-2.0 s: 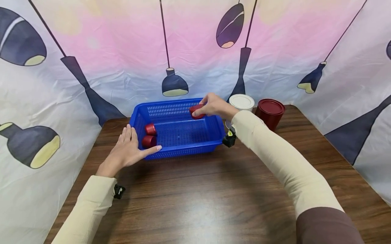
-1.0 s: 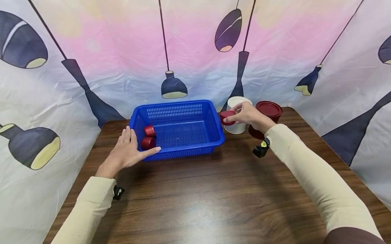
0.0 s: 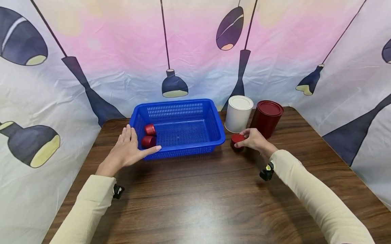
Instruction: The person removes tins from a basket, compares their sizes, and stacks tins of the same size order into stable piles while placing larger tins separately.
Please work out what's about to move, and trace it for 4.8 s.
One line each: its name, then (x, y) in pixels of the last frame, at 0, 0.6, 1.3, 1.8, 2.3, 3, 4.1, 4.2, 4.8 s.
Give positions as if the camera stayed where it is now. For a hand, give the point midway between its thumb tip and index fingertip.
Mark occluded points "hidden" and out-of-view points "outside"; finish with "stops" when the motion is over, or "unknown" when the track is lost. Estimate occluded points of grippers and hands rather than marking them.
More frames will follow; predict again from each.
right hand: (233, 140) (235, 143) (236, 136) (227, 126) (199, 126) (169, 134) (148, 139) (147, 139) (145, 140)

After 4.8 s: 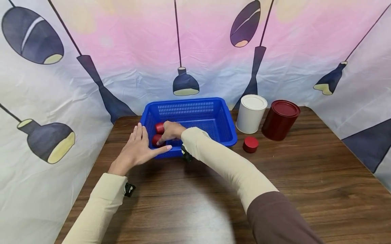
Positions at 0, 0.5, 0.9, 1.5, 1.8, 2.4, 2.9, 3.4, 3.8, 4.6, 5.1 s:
small red tin: (158, 140) (158, 140) (159, 140) (164, 137) (167, 134) (174, 131) (183, 129) (194, 121) (212, 115) (239, 120) (250, 131)
right hand: (155, 139) (153, 142) (153, 142) (159, 138) (162, 137) (168, 132) (177, 130) (188, 120) (205, 114) (233, 118) (245, 129)

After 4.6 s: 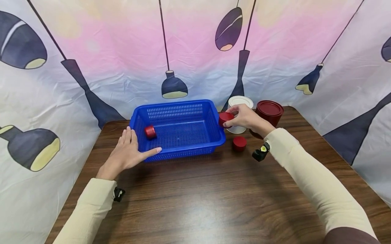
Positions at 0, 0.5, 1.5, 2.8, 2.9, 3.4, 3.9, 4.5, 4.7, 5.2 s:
small red tin: (226, 120) (237, 130) (240, 138) stops
right hand: (221, 119) (233, 129) (236, 137) (213, 123) (207, 124) (175, 131) (155, 139) (149, 138) (149, 136) (145, 133)

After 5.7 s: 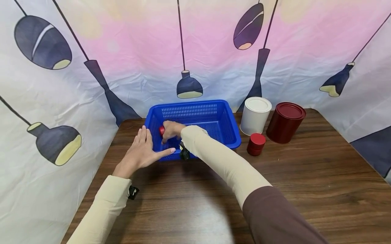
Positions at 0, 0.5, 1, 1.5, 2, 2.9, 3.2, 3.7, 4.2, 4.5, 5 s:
small red tin: (163, 131) (163, 132) (163, 135) (165, 139) (166, 137) (178, 128) (183, 126) (192, 121) (206, 115) (221, 112) (243, 117)
right hand: (157, 137) (158, 134) (156, 136) (159, 140) (161, 139) (173, 129) (177, 126) (185, 120) (199, 116) (213, 112) (236, 116)

